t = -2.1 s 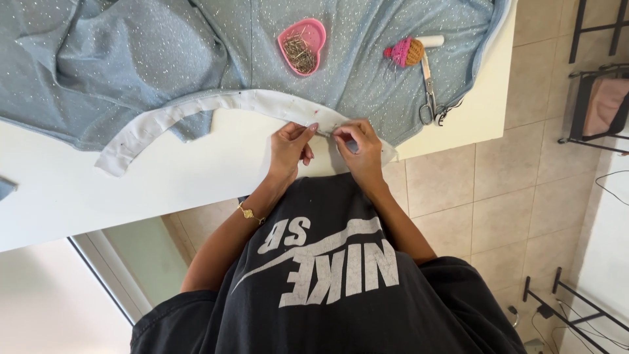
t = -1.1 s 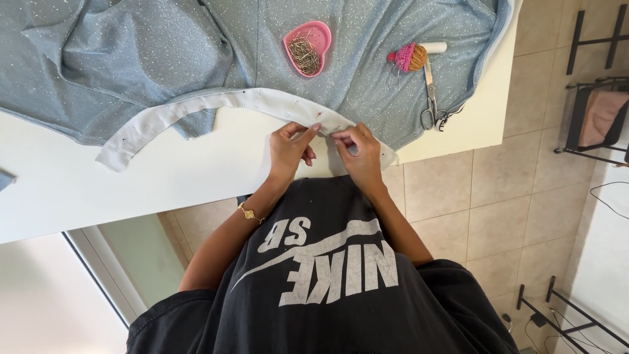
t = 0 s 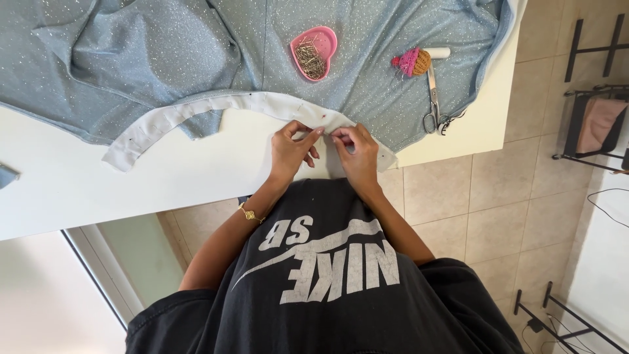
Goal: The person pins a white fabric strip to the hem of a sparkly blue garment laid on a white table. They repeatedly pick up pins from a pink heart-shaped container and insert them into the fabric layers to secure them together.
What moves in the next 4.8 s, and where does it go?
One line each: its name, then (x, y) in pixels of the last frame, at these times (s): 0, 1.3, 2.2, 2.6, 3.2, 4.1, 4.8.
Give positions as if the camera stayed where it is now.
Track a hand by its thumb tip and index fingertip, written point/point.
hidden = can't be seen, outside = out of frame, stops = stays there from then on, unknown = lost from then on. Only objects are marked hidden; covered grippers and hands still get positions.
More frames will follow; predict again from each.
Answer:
sewing needle with white thread: (328, 135) (327, 135) (400, 255) (441, 305) (346, 142) (322, 130) (324, 134)
left hand: (321, 131)/(316, 133) (320, 130)/(316, 131) (316, 123)/(311, 126) (319, 125)/(315, 136) (308, 124)/(307, 128) (307, 126)/(305, 131) (307, 127)/(302, 131)
right hand: (333, 137)/(334, 135) (329, 135)/(332, 134) (431, 231)/(436, 238) (469, 336)/(464, 326) (349, 142)/(348, 141) (332, 133)/(328, 128) (333, 139)/(331, 135)

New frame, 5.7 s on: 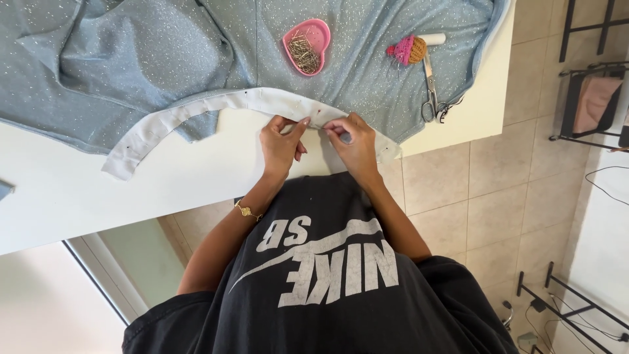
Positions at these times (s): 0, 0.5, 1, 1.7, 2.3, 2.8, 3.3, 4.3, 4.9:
sewing needle with white thread: (319, 127) (321, 129) (319, 127) (319, 125) (309, 119) (314, 124) (310, 122) (297, 118) (283, 219)
left hand: (305, 120)/(301, 125) (308, 118)/(303, 121) (310, 119)/(304, 124) (303, 121)/(300, 125) (302, 121)/(300, 123) (301, 119)/(299, 120) (300, 116)/(296, 119) (299, 119)/(294, 122) (294, 116)/(288, 118)
right hand: (328, 130)/(327, 127) (329, 130)/(327, 128) (325, 126)/(325, 126) (323, 126)/(323, 125) (314, 122)/(313, 121) (322, 125)/(320, 124) (318, 122)/(316, 121) (298, 120)/(301, 117) (301, 218)/(292, 223)

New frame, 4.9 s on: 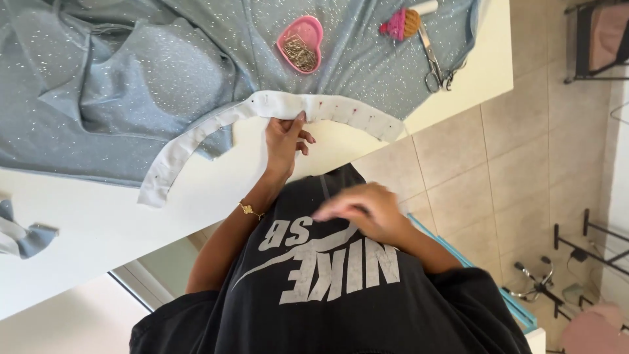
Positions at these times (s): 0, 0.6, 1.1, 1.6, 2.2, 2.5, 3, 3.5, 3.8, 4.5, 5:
sewing needle with white thread: (316, 215) (385, 254) (339, 115) (367, 160) (313, 118) (313, 118) (311, 118) (314, 121) (316, 121) (309, 120) (308, 118)
left hand: (304, 114)/(298, 117) (302, 114)/(296, 114) (283, 113)/(288, 122) (289, 114)/(292, 122) (302, 117)/(299, 122) (300, 117)/(296, 121) (299, 115)/(295, 120) (299, 117)/(296, 118) (299, 116)/(295, 119) (301, 117)/(296, 119) (294, 115)/(295, 120)
right hand: (333, 212)/(326, 218) (401, 259)/(401, 268) (345, 112)/(345, 113) (393, 131)/(397, 135) (325, 118)/(319, 116) (327, 118)/(321, 115) (319, 119)/(318, 117) (320, 119)/(321, 118) (321, 120)/(321, 119) (314, 119)/(314, 118) (317, 117)/(315, 116)

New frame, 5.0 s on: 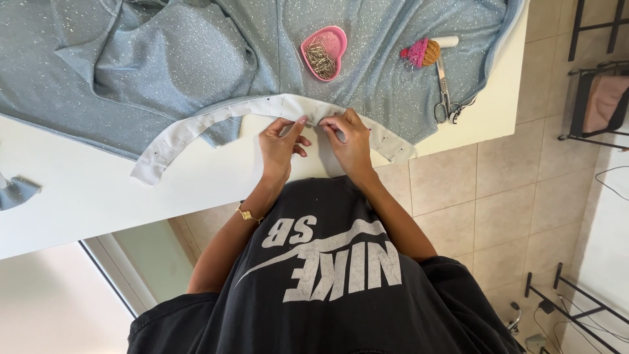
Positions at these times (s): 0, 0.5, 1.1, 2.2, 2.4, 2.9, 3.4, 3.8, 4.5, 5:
sewing needle with white thread: (316, 124) (312, 122) (312, 125) (308, 123) (300, 119) (255, 178) (329, 241) (352, 122) (388, 128) (304, 121)
left hand: (304, 118)/(303, 124) (303, 120)/(303, 128) (299, 117)/(296, 125) (300, 116)/(293, 121) (301, 122)/(294, 125) (299, 116)/(286, 121) (295, 117)/(285, 121) (283, 114)/(282, 124) (286, 119)/(285, 125) (291, 118)/(284, 126)
right hand: (326, 125)/(324, 123) (318, 125)/(316, 123) (317, 125)/(318, 123) (311, 122)/(314, 121) (301, 122)/(305, 119) (252, 181)/(255, 180) (360, 262)/(358, 253) (356, 120)/(354, 120) (403, 123)/(401, 122) (314, 123)/(310, 121)

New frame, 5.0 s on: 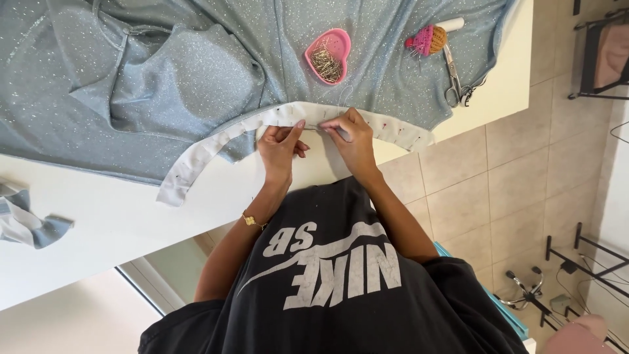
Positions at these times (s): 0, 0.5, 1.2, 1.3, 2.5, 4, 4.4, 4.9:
right hand: (326, 126)/(323, 125) (322, 126)/(318, 125) (323, 127)/(322, 126) (321, 127)/(320, 126) (309, 125)/(311, 123) stops

